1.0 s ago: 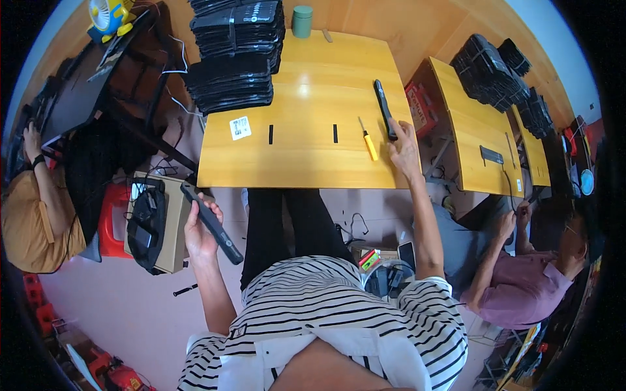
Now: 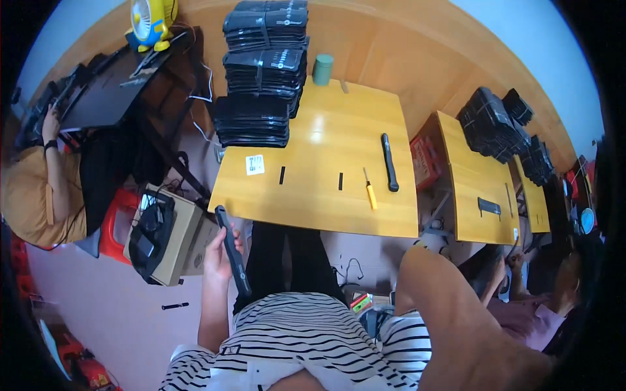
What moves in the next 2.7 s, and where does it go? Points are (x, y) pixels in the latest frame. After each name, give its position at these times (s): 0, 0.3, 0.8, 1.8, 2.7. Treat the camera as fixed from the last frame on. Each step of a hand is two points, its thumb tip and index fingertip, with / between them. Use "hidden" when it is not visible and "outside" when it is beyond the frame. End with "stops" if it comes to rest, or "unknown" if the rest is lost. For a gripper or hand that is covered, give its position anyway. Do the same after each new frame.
long black plastic bar: (233, 252) (240, 248) (247, 249) (258, 200) (240, 180)
yellow-handled screwdriver: (371, 193) (371, 193) (371, 193) (371, 185) (296, 222)
left hand: (221, 224)/(231, 220) (230, 225)/(240, 221) (236, 224)/(247, 221) (276, 215)/(285, 215) (260, 193)/(269, 191)

